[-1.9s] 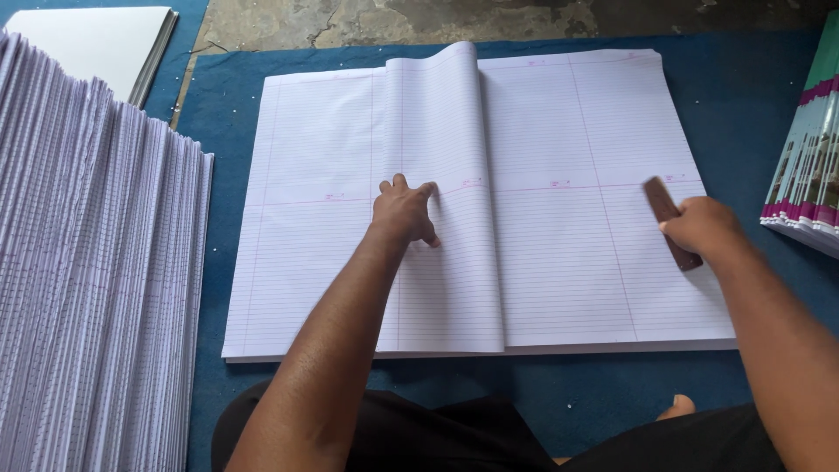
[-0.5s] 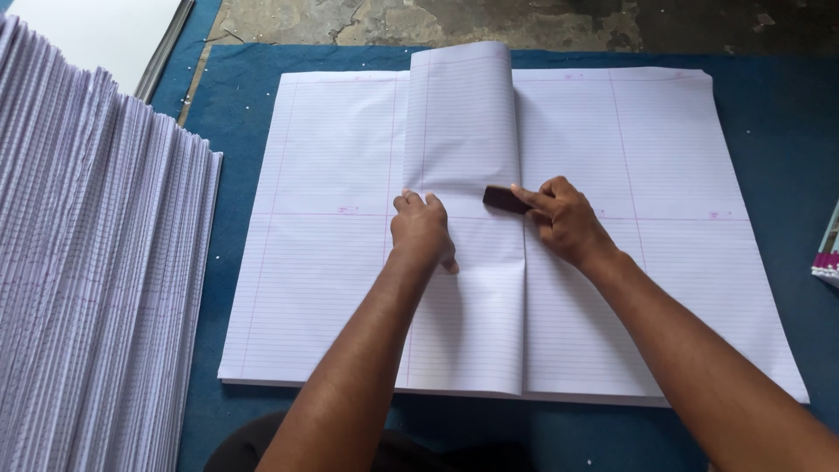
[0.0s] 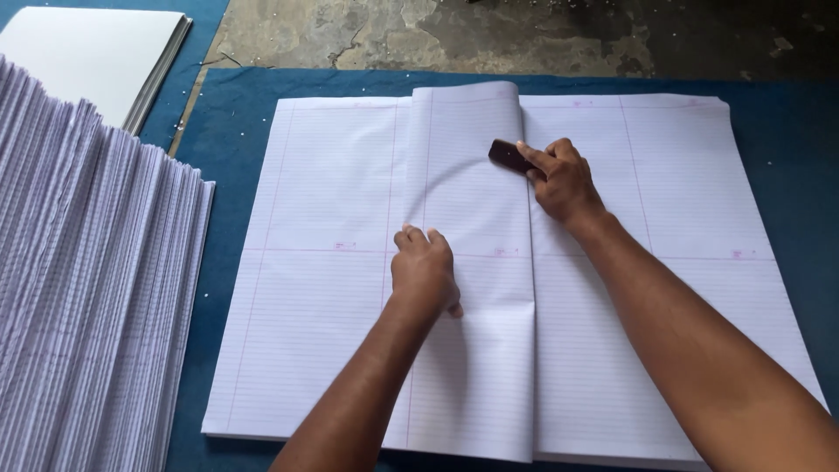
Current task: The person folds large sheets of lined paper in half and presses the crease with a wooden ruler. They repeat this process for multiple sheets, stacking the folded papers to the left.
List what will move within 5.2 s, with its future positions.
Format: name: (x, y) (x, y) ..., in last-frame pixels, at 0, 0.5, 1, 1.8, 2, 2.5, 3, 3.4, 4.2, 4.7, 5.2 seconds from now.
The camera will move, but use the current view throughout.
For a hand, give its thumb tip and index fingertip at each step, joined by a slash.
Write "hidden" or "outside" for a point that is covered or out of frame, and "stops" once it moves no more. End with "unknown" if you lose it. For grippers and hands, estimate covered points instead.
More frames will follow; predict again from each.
brown wooden ruler: (514, 157) (517, 102) (515, 108) (522, 217) (522, 247) (529, 322) (543, 403) (554, 437) (637, 331) (830, 325) (826, 349)
left hand: (458, 315)/(425, 230) (456, 313)/(427, 230) (455, 312)/(428, 229) (460, 313)/(429, 234) (458, 309)/(428, 252) (459, 302)/(434, 270) (461, 303)/(437, 274) (461, 304)/(436, 272) (458, 303)/(432, 267) (447, 300)/(442, 276) (554, 336)/(506, 286)
right hand: (531, 173)/(518, 145) (525, 120)/(530, 92) (525, 127)/(527, 98) (536, 228)/(519, 202) (538, 255)/(518, 231) (551, 328)/(522, 302) (563, 403)/(533, 377) (576, 433)/(541, 410) (639, 332)/(616, 298) (832, 318)/(834, 293) (824, 337)/outside

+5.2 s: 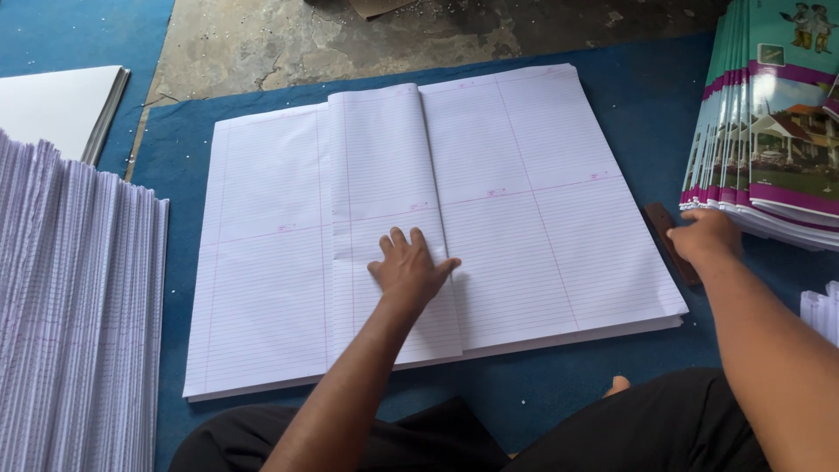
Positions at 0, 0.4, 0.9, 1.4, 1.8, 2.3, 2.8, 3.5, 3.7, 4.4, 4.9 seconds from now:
bunch of lined paper sheets: (391, 220) (382, 222) (381, 220) (443, 177) (426, 208) (422, 217) (378, 222) (3, 290) outside outside outside
left hand: (455, 265)/(415, 236) (441, 258)/(412, 222) (419, 221)/(411, 205) (422, 162)/(422, 144) (385, 220)/(384, 212) (388, 238)/(370, 239) (339, 221)/(330, 219) (11, 242)/(14, 239) outside outside outside
right hand: (670, 233)/(683, 218) (618, 211)/(626, 188) (508, 226)/(513, 207) (488, 203)/(487, 220) (468, 232)/(478, 241) (457, 246)/(467, 236) (419, 241)/(423, 233) (132, 269)/(160, 235) (15, 309)/(59, 254) outside outside

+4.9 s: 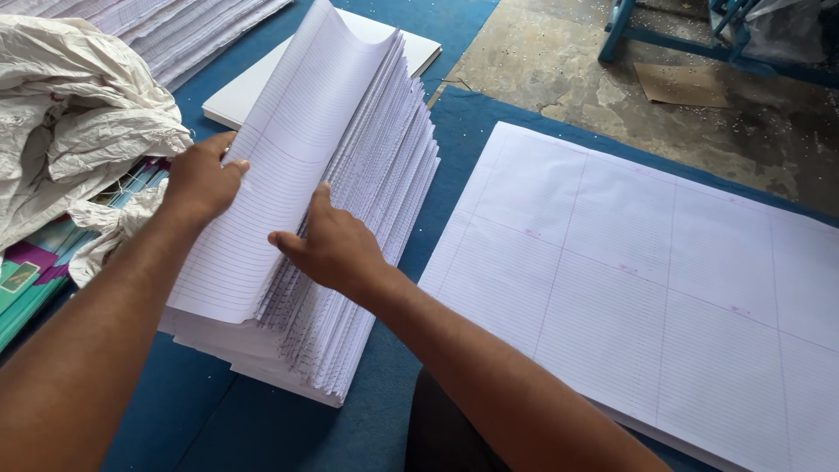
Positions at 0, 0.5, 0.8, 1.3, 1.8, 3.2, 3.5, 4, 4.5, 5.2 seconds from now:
bunch of lined paper sheets: (278, 164) (290, 166) (303, 160) (336, 146) (336, 146) hidden hidden hidden hidden hidden
bunch of lined paper sheets: (662, 285) (662, 285) (662, 285) (662, 285) (662, 285) (643, 280) (651, 280) (643, 281) (670, 281) (686, 287)
left hand: (246, 163)/(237, 140) (250, 167)/(232, 135) (290, 146)/(271, 109) (497, 159)/(502, 152) (635, 283)/(633, 273) (738, 402)/(739, 392) (741, 401)/(743, 391) (772, 415)/(773, 400) outside/(821, 391) outside/(812, 375)
right hand: (274, 239)/(326, 192) (280, 243)/(334, 194) (353, 241)/(380, 190) (531, 259)/(541, 226) (707, 325)/(709, 311) outside outside outside outside outside

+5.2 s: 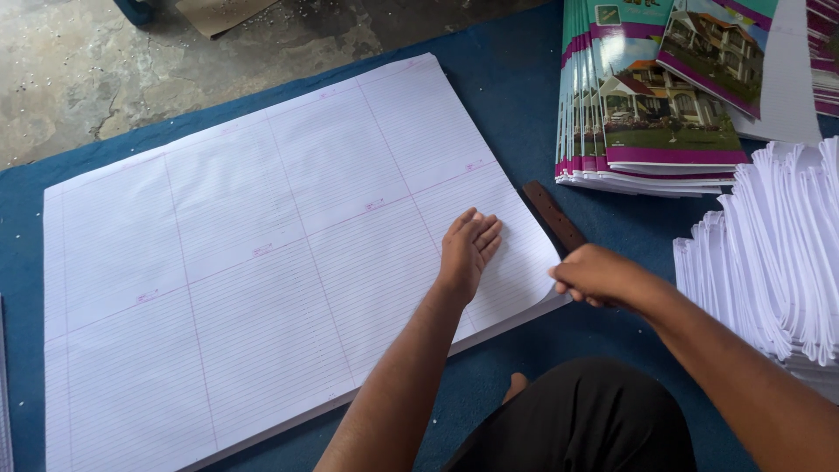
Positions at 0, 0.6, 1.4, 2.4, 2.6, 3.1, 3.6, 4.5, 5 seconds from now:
bunch of lined paper sheets: (308, 239) (298, 233) (296, 224) stops
left hand: (474, 216)/(474, 213) (412, 184)/(434, 184) (402, 154)/(422, 159) (442, 161)/(411, 153) (449, 171)/(421, 146) (454, 159)/(445, 159) (447, 172)/(439, 152) (441, 164)/(447, 174) (436, 160)/(438, 148)
right hand: (552, 272)/(564, 292) (529, 301)/(544, 301) (531, 296)/(549, 296) (532, 297)/(551, 296) (532, 295)/(550, 295) (533, 297)/(549, 296) (531, 296)/(546, 295) (514, 279)/(551, 269) (450, 188)/(473, 173)

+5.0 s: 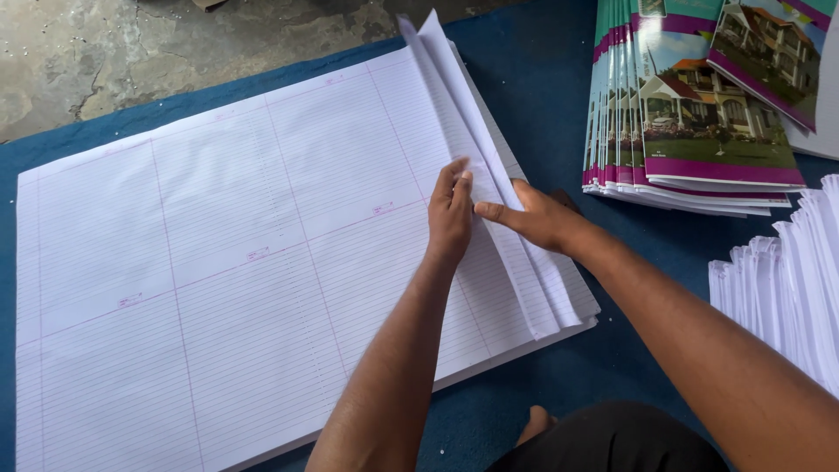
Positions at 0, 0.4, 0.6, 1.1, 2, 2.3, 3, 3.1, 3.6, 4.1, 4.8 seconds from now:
bunch of lined paper sheets: (307, 244) (307, 245) (306, 246) (296, 250) (315, 248) (258, 266) (193, 293) (190, 295) (186, 301) (191, 296) (199, 294)
left hand: (464, 174)/(465, 160) (461, 174)/(455, 158) (462, 177)/(468, 170) (473, 184)/(472, 201) (249, 280)/(249, 283) (166, 314)/(164, 321) (63, 357)/(57, 363) (57, 359)/(52, 365) (50, 362)/(45, 369) (55, 360)/(50, 362) (125, 320)/(139, 317)
right hand: (479, 209)/(501, 189) (531, 200)/(537, 203) (545, 212)/(545, 219) (494, 202)/(507, 212) (353, 268)/(364, 224) (324, 281)/(347, 215) (277, 297)/(300, 221) (274, 298)/(296, 223) (274, 296)/(296, 226) (279, 268)/(298, 219) (278, 280)/(290, 226)

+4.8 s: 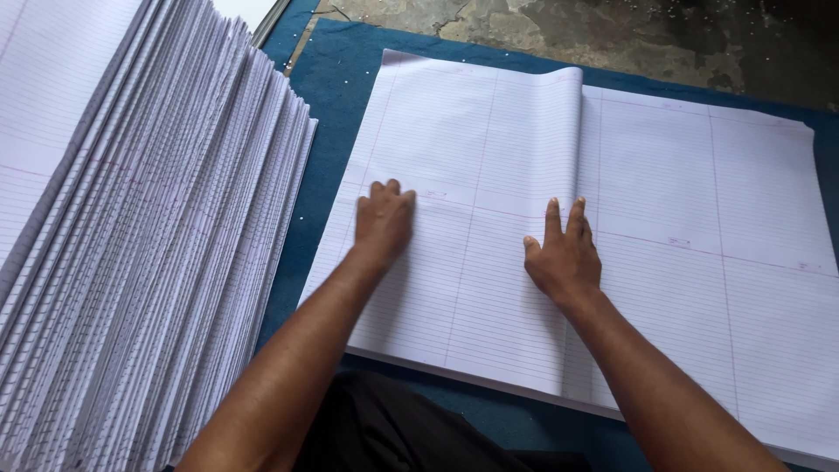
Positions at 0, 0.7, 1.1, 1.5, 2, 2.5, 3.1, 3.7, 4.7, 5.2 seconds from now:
brown wooden ruler: outside outside outside outside outside (636, 246) (563, 279) (580, 141) (581, 104) (582, 205)
left hand: (400, 207)/(406, 210) (490, 257)/(491, 203) (487, 261)/(488, 206) (485, 262)/(487, 207) (488, 262)/(489, 206) (487, 262)/(487, 205) (484, 262)/(486, 207) (481, 260)/(487, 206) stops
right hand: (527, 239)/(559, 200) (539, 229)/(571, 196) (762, 287)/(768, 264) (832, 370)/outside (835, 346)/outside (623, 242)/(608, 237) (564, 288)/(538, 263) (579, 170)/(567, 142) (575, 135)/(577, 105) (572, 225)/(558, 198)

